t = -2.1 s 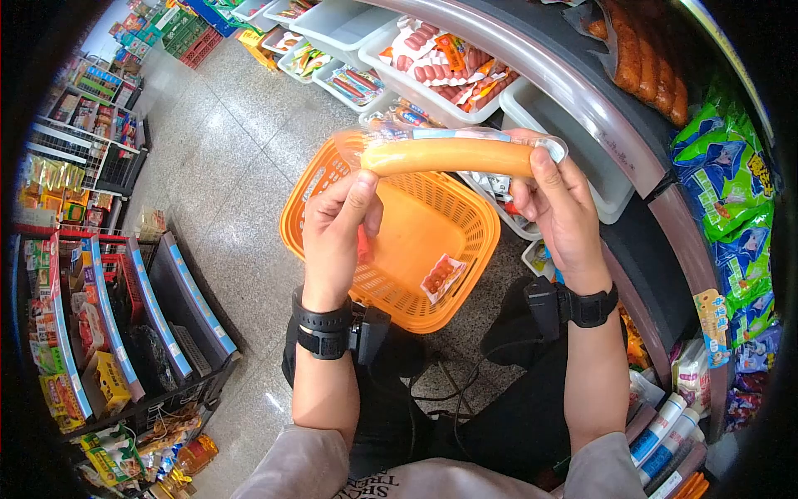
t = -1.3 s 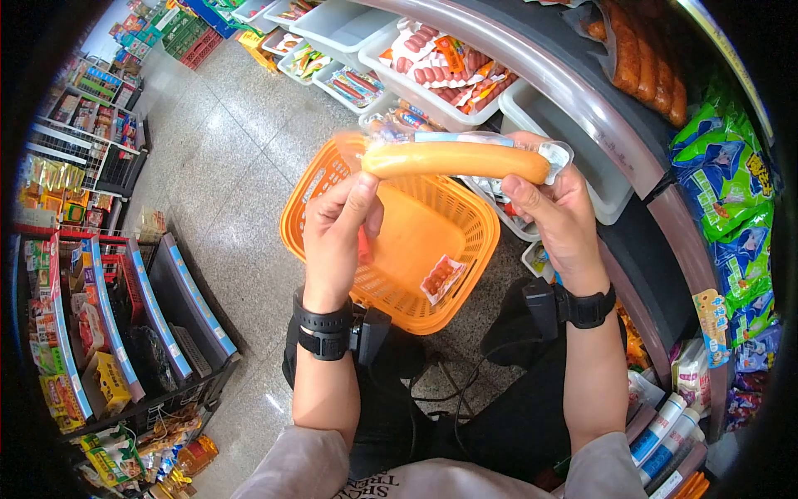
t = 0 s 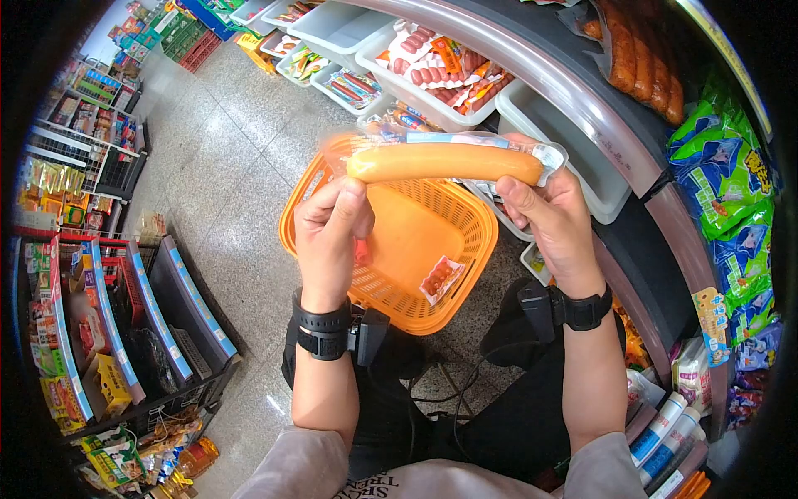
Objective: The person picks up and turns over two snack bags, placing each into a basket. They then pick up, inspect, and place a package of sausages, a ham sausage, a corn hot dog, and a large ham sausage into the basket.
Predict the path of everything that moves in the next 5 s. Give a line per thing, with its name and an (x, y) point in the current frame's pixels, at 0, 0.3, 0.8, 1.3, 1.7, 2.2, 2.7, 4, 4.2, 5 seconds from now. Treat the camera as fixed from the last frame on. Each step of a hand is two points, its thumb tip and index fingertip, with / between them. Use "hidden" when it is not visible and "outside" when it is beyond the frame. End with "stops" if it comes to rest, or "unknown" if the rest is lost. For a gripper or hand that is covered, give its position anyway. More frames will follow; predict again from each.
long wrapped yellow-orange sausage: (445, 160) (449, 159) (425, 172) (419, 146) (427, 117) (428, 117) (428, 117) hidden hidden hidden
white and red pack of four red sausages: (441, 279) (441, 279) (441, 279) (441, 279) (441, 279) (439, 293) (433, 311) (422, 144) (435, 140) (433, 150)
left hand: (349, 180)/(363, 214) (356, 181)/(367, 218) (350, 153)/(376, 148) (357, 127)/(349, 124) (384, 112)/(368, 110) (445, 231)/(442, 229) (439, 247)/(438, 245) (391, 157)/(386, 137) (389, 150)/(408, 141) (428, 178)/(429, 152)
right hand: (502, 179)/(499, 139) (506, 177)/(497, 143) (465, 205)/(453, 163) (450, 212)/(446, 193) (449, 214)/(447, 204) (442, 220)/(442, 212) (448, 230)/(446, 221) (476, 157)/(479, 132) (471, 174)/(478, 152) (458, 176)/(465, 141)

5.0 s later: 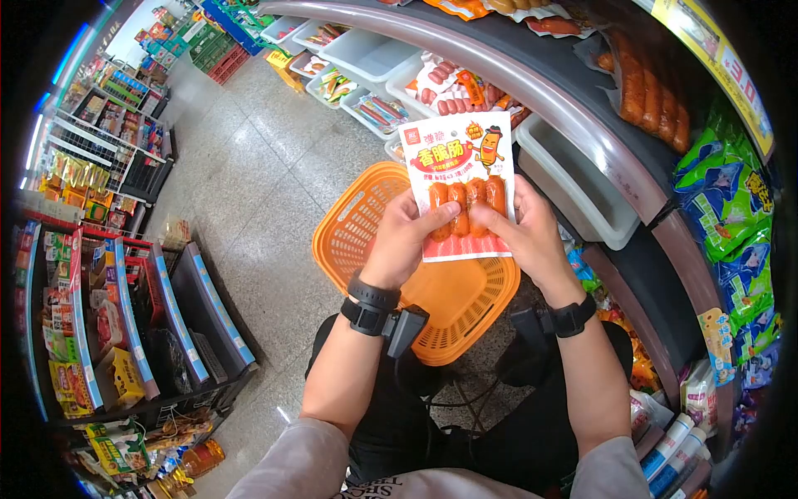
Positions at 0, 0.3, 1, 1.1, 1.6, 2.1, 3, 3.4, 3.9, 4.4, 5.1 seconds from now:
white and red pack of four red sausages: (461, 187) (477, 176) (467, 198) (463, 199) (450, 169) (451, 151) (434, 137) (452, 119) (549, 11) (553, 27) (542, 37)
orange corn hot dog pack with white back: (517, 5) (517, 5) (517, 5) (517, 5) (517, 5) (517, 5) (517, 5) (517, 5) (517, 5) (517, 5) outside
left hand: (454, 207)/(455, 183) (451, 208)/(443, 177) (449, 210)/(465, 180) (451, 222)/(471, 189) (450, 208)/(445, 174) (463, 215)/(440, 154) (401, 193)/(397, 155) (424, 185)/(401, 144) (507, 41)/(482, 21) (522, 39)/(497, 16) outside
right hand: (481, 206)/(488, 174) (493, 198)/(501, 173) (481, 227)/(474, 188) (477, 226)/(475, 185) (485, 210)/(480, 187) (479, 220)/(470, 194) (483, 201)/(488, 172) (489, 185)/(502, 176) (572, 112)/(583, 76) (566, 113)/(582, 74) (566, 114)/(570, 76)

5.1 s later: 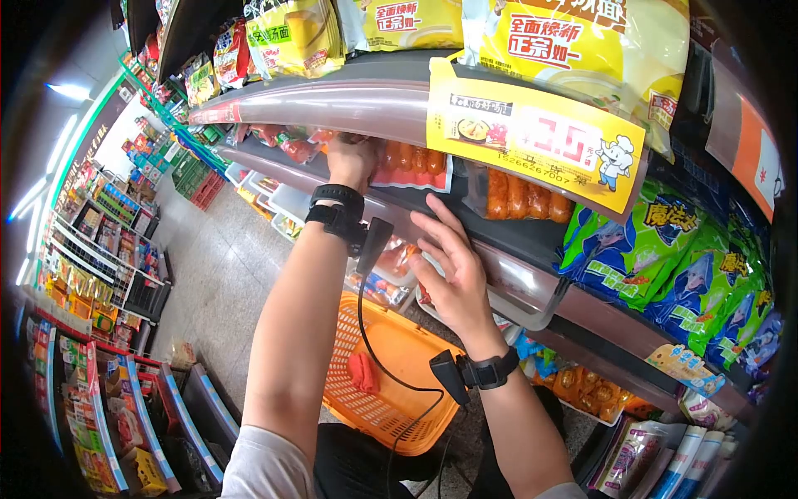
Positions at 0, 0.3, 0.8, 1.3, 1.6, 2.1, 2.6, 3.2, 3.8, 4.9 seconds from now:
orange corn hot dog pack with white back: (345, 145) (331, 145) (309, 145) (337, 285) (348, 325) (343, 331) (350, 337) (343, 337) (337, 344) (354, 349)
left hand: (379, 131)/(377, 130) (370, 113)/(369, 114) (297, 155)/(289, 150) (291, 304)/(270, 282) (327, 336)/(324, 310) (337, 346)/(336, 324) (330, 348)/(341, 332) (348, 354)/(324, 300) (339, 374)/(319, 299) (351, 361)/(350, 308)
right hand: (416, 257)/(418, 217) (415, 257)/(417, 217) (414, 259)/(426, 207) (392, 289)/(383, 237) (380, 307)/(376, 300) (372, 334)/(373, 310) (390, 330)/(380, 336) (378, 357)/(372, 296) (387, 358)/(374, 296) (386, 361)/(374, 318)

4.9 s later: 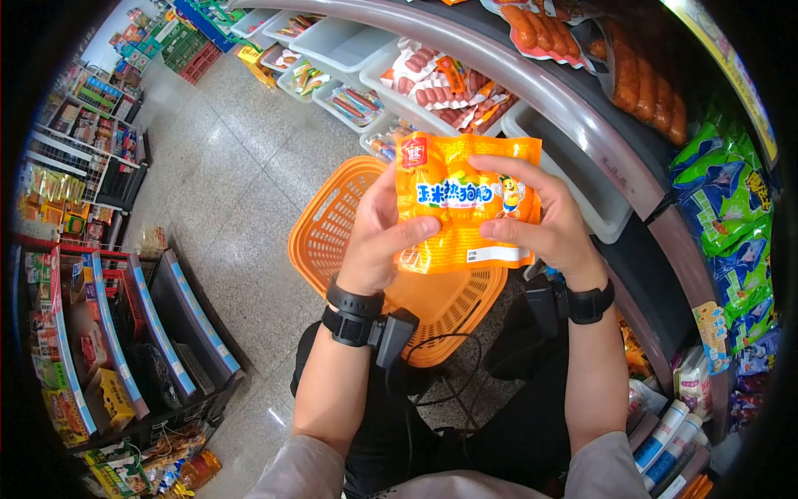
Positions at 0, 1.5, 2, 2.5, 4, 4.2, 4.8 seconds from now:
orange corn hot dog pack with white back: (466, 202) (460, 189) (488, 165) (441, 168) outside outside outside
left hand: (444, 223)/(433, 150) (403, 201)/(408, 146) (442, 190)/(421, 141) (409, 179)/(437, 152) (469, 4)/(465, 16) outside/(459, 2) outside
right hand: (488, 233)/(478, 168) (531, 180)/(507, 128) (511, 174)/(507, 135) (499, 176)/(499, 138) (535, 85)/(534, 47) (534, 87)/(531, 49) (519, 93)/(504, 84)

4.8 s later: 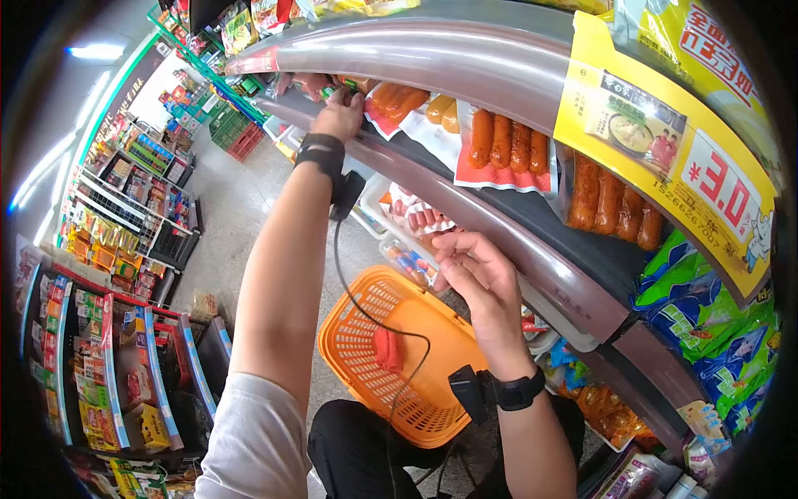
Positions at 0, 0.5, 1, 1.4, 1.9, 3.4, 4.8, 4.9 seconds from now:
thick ham sausage with green label: (334, 95) (305, 93) (352, 298) (398, 328) (404, 316) (398, 339) (390, 339) (386, 338)
left hand: (360, 93)/(349, 87) (310, 85)/(310, 96) (365, 302)/(357, 278) (315, 330)/(362, 287) (336, 319)/(375, 294) (328, 367)/(360, 304) stops
right hand: (445, 260)/(439, 247) (446, 281)/(439, 270) (389, 351)/(410, 257) (442, 317)/(450, 290) (473, 278)/(446, 277) (483, 312)/(450, 282) (462, 313)/(442, 267) (459, 315)/(446, 252)

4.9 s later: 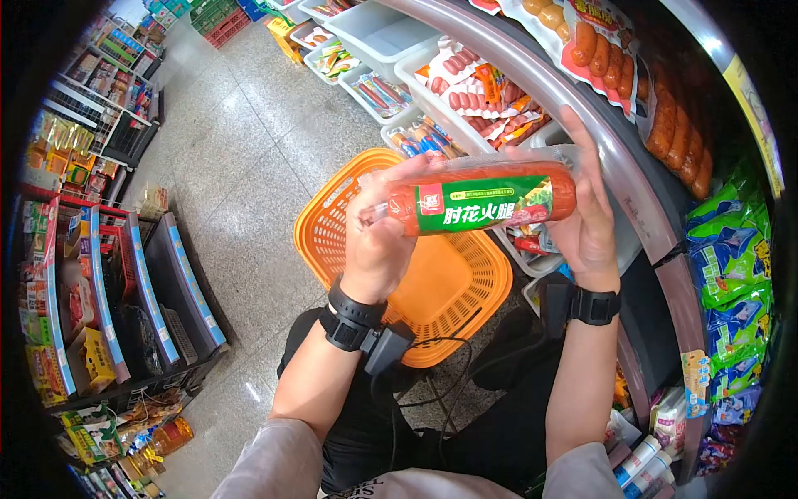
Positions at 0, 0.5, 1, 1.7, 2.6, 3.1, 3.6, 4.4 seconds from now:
thick ham sausage with green label: (478, 200) (478, 201) (474, 175) (475, 191) (469, 199) (476, 193) (482, 183) (485, 193)
left hand: (383, 231)/(421, 156) (395, 219)/(425, 159) (424, 184)/(417, 146) (405, 170)/(421, 158) (393, 170)/(408, 178) (388, 168)/(426, 170) (441, 201)/(424, 148) (459, 225)/(417, 147)
right hand: (600, 178)/(549, 120) (545, 229)/(536, 160) (546, 177)/(523, 175) (541, 177)/(537, 168) (542, 171)/(534, 178) (547, 159)/(535, 170) (548, 159)/(536, 169) (547, 152)/(529, 161)

